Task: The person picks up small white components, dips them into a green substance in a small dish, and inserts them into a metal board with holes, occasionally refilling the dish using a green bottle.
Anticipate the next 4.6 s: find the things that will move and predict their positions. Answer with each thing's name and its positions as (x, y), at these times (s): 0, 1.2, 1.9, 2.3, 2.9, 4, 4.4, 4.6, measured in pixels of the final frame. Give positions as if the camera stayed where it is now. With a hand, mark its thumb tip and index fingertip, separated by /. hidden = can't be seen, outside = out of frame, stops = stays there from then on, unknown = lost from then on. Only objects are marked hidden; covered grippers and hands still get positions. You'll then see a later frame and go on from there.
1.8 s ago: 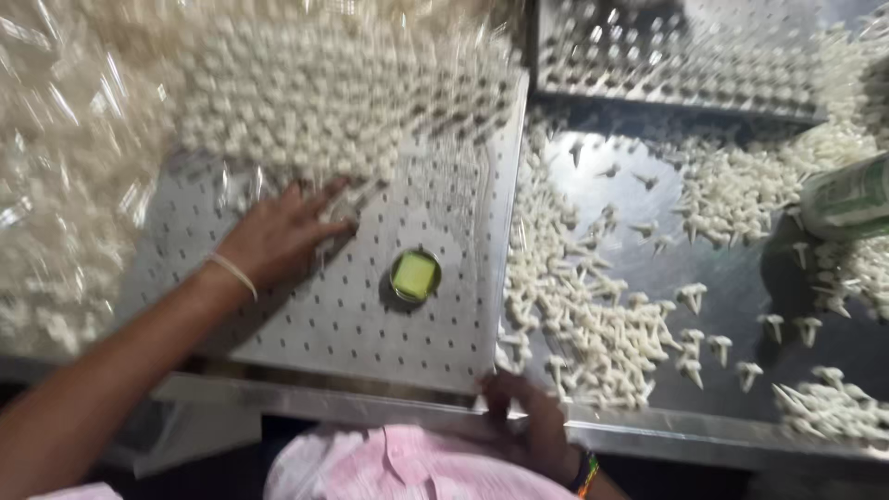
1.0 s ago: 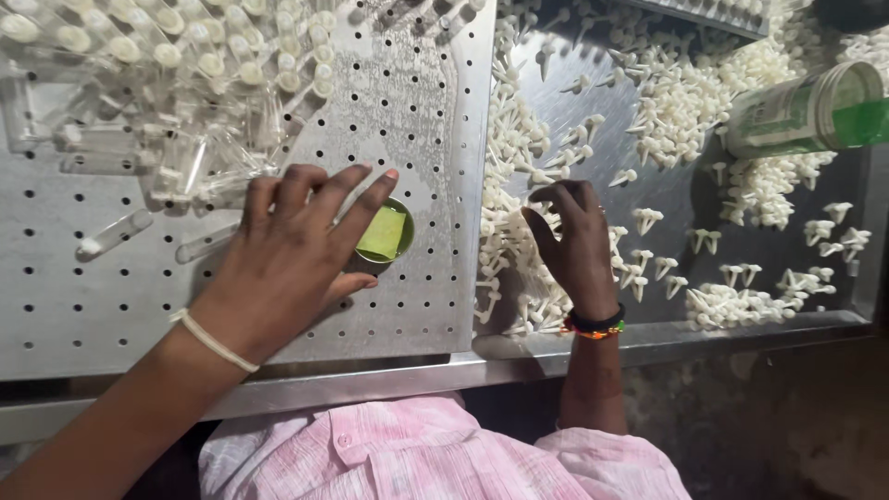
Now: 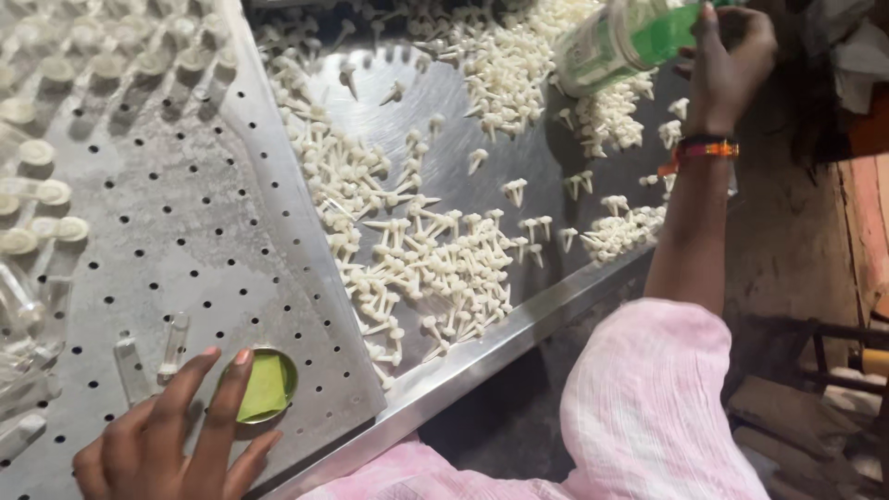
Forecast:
small metal dish with green sponge: (260, 385) (235, 385) stops
handful of small white applicators: hidden (411, 287) (126, 470) (149, 455) (158, 488) (119, 470) (113, 466) (142, 464)
clear plastic tube: hidden hidden hidden (267, 373) (219, 414) hidden hidden hidden
clear plastic tube: (174, 347) (174, 347) (174, 347) (174, 347) (174, 347) (174, 347) (164, 338) (234, 367)
left hand: (262, 442)/(240, 369) (381, 257)/(400, 249) (114, 457)/(115, 422) (148, 444)/(167, 418) (188, 453)/(203, 419) (85, 467)/(123, 413) (118, 456)/(143, 431) (130, 457)/(157, 421)
right hand: (707, 3)/(716, 9) (427, 248)/(432, 214) (339, 234)/(331, 205) (283, 378)/(247, 360) (235, 409)/(221, 403) (97, 96)/(65, 51) (204, 346)/(171, 342) (250, 381)/(222, 359)

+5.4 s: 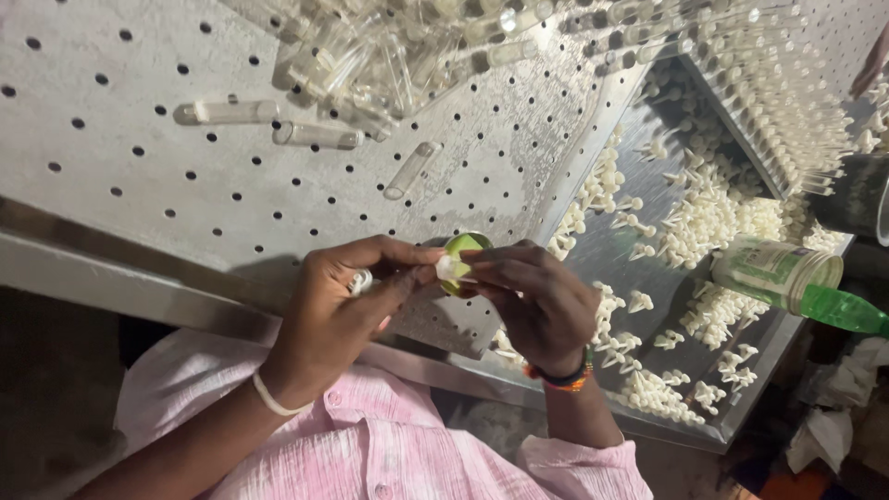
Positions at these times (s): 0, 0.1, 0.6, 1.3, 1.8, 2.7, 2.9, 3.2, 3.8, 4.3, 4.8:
handful of small white applicators: (361, 283) (362, 285) (346, 246) (396, 239) (433, 259) (371, 272) (357, 274) (355, 292) (375, 280) (382, 273) (371, 266)
clear plastic tube: (411, 169) (411, 169) (411, 169) (454, 226) (485, 267) (562, 56) (526, 52) hidden hidden hidden hidden
clear plastic tube: (317, 135) (317, 135) (317, 135) (317, 135) (317, 135) (317, 135) (317, 135) (317, 135) (498, 266) (485, 278) (495, 271)
left hand: (422, 282)/(438, 265) (425, 280)/(439, 261) (364, 247)/(364, 227) (387, 256)/(398, 231) (414, 269)/(433, 250) (356, 229)/(383, 252) (371, 259)/(372, 249) (375, 291)/(379, 272) (384, 282)/(378, 251) (388, 278)/(406, 243) (401, 275)/(431, 261)
right hand: (473, 282)/(488, 266) (474, 278)/(484, 262) (623, 9)/(626, 10) (491, 250)/(505, 226) (488, 285)/(480, 256) (576, 75)/(581, 62) (568, 34)/(579, 10) (401, 135)/(401, 114) (510, 281)/(522, 259) (482, 293)/(485, 265) (489, 289)/(493, 262)

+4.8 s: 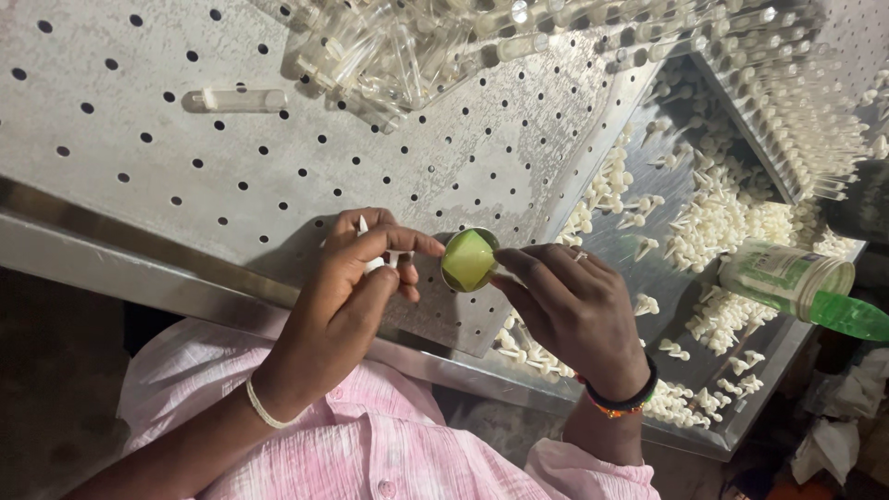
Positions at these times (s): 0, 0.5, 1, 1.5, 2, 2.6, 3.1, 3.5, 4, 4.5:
handful of small white applicators: (375, 258) (371, 273) (380, 282) (365, 248) (401, 245) (441, 242) (458, 267) (381, 256) (386, 252) (403, 248)
clear plastic tube: (500, 265) (498, 271) (482, 282) (595, 48) hidden hidden hidden hidden hidden hidden
clear plastic tube: hidden hidden hidden hidden hidden (501, 269) (486, 269) (582, 100) (550, 44) hidden
left hand: (405, 268)/(436, 255) (422, 273)/(441, 258) (434, 290)/(451, 275) (363, 228)/(393, 196) (408, 251)/(430, 248) (423, 253)/(443, 239) (434, 275)/(455, 261) (415, 258)/(404, 191) (404, 264)/(407, 214) (409, 264)/(403, 220)
right hand: (494, 284)/(498, 258) (504, 287)/(514, 269) (480, 296)/(490, 274) (608, 65)/(611, 50) (494, 100)/(503, 76) (498, 285)/(502, 257) (483, 287)/(497, 255) (579, 133)/(574, 116) (566, 60)/(579, 34) (449, 96)/(431, 65)

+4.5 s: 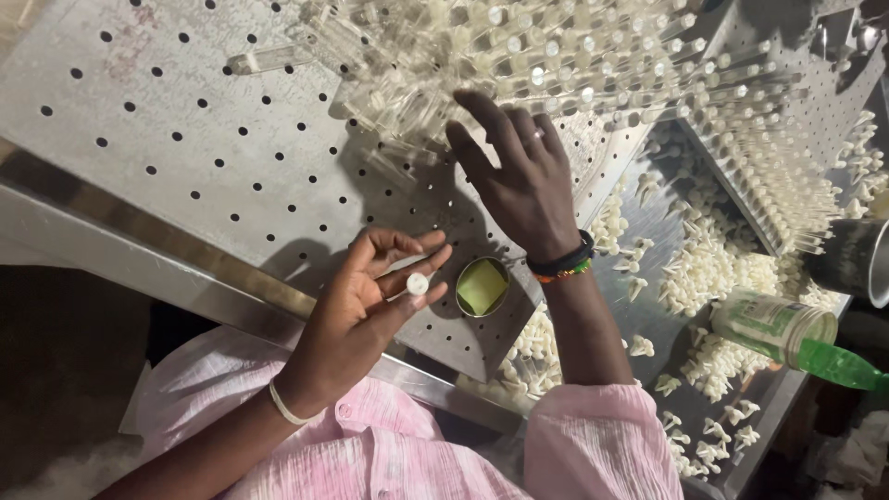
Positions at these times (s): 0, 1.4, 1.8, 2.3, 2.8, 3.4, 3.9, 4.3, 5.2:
handful of small white applicators: hidden hidden hidden hidden (620, 301) (350, 336) (397, 293) (427, 300) (456, 314)
clear plastic tube: hidden (460, 264) (589, 110) hidden hidden hidden hidden hidden hidden
clear plastic tube: (411, 153) (411, 153) (411, 153) (411, 153) (411, 153) (384, 173) (504, 278) (494, 307) (490, 317)
left hand: (421, 298)/(417, 258) (430, 296)/(442, 258) (424, 302)/(433, 287) (482, 341)/(487, 324) (506, 318)/(519, 308) (341, 293)/(380, 277) (374, 290)/(402, 286) (408, 309)/(425, 288) (430, 318)/(448, 309)
right hand: (461, 151)/(448, 127) (531, 256)/(526, 236) (603, 140)/(609, 120) (532, 320)/(570, 262) (603, 307)/(606, 288) (378, 225)/(383, 200) (482, 287)/(504, 258) (485, 318)/(492, 296) (494, 328)/(507, 319)

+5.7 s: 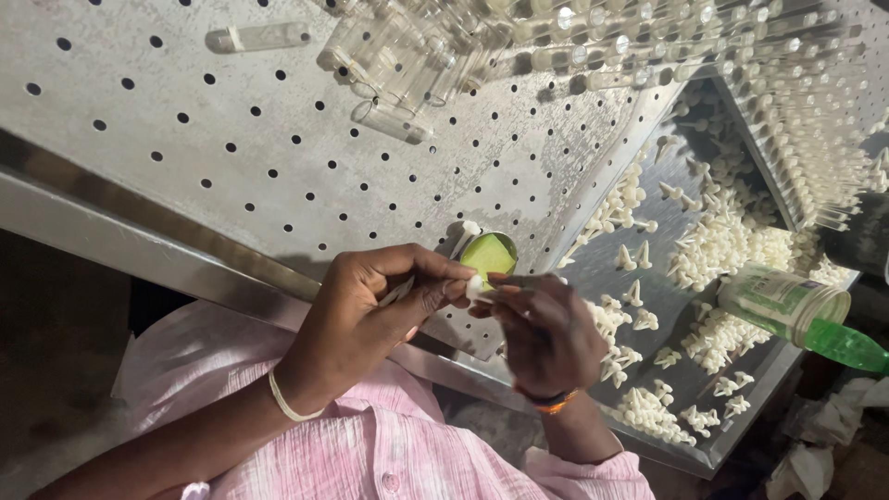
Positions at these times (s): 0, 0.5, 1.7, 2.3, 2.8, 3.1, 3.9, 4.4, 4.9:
handful of small white applicators: (472, 287) hidden (411, 267) (462, 280) (399, 283) (382, 292) (411, 302) (434, 275) (467, 287)
clear plastic tube: (258, 37) (258, 37) (258, 37) (258, 37) (258, 37) (258, 37) (269, 120) (524, 259) (538, 284)
clear plastic tube: (492, 290) (562, 92) hidden hidden hidden hidden hidden hidden hidden
clear plastic tube: (393, 122) (393, 122) (466, 187) (541, 281) (451, 269) (597, 105) hidden hidden hidden
left hand: (448, 293)/(464, 282) (430, 261)/(448, 226) (397, 288)/(417, 245) (437, 288)/(455, 278) (439, 283)/(452, 255) (395, 272)/(407, 235) (418, 301)/(438, 311) (417, 283)/(438, 272) (445, 293)/(463, 281)
right hand: (505, 300)/(519, 293) (571, 102)/(577, 98) (456, 195)/(470, 169) (514, 291)/(531, 270) (503, 260)/(513, 249) (604, 113)/(610, 102) (331, 159)/(296, 101) (505, 269)/(518, 236) (526, 289)/(544, 272)

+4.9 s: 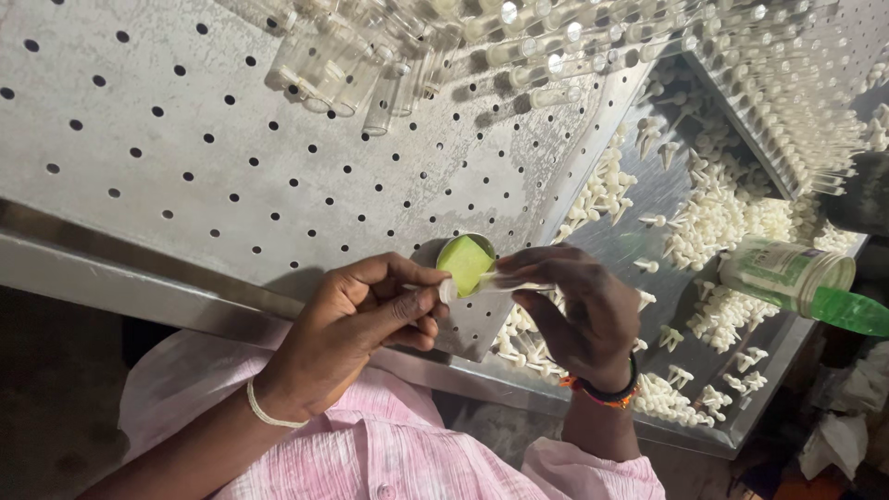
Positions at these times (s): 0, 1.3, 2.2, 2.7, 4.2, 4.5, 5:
handful of small white applicators: (444, 290) hidden (407, 237) (449, 267) hidden hidden hidden
handful of small white applicators: hidden hidden hidden hidden hidden (593, 240) (534, 240)
left hand: (422, 298)/(442, 285) (350, 137)/(334, 89) (389, 237)/(412, 227) (423, 271)/(444, 258) (465, 327)/(473, 311) (508, 321)/(512, 308) (428, 208)/(476, 212)
right hand: (503, 288)/(517, 270) (622, 99)/(622, 68) (498, 270)/(511, 255) (509, 279)/(519, 262) (572, 208)/(616, 158) (578, 243)/(600, 227) (532, 276)/(551, 213)

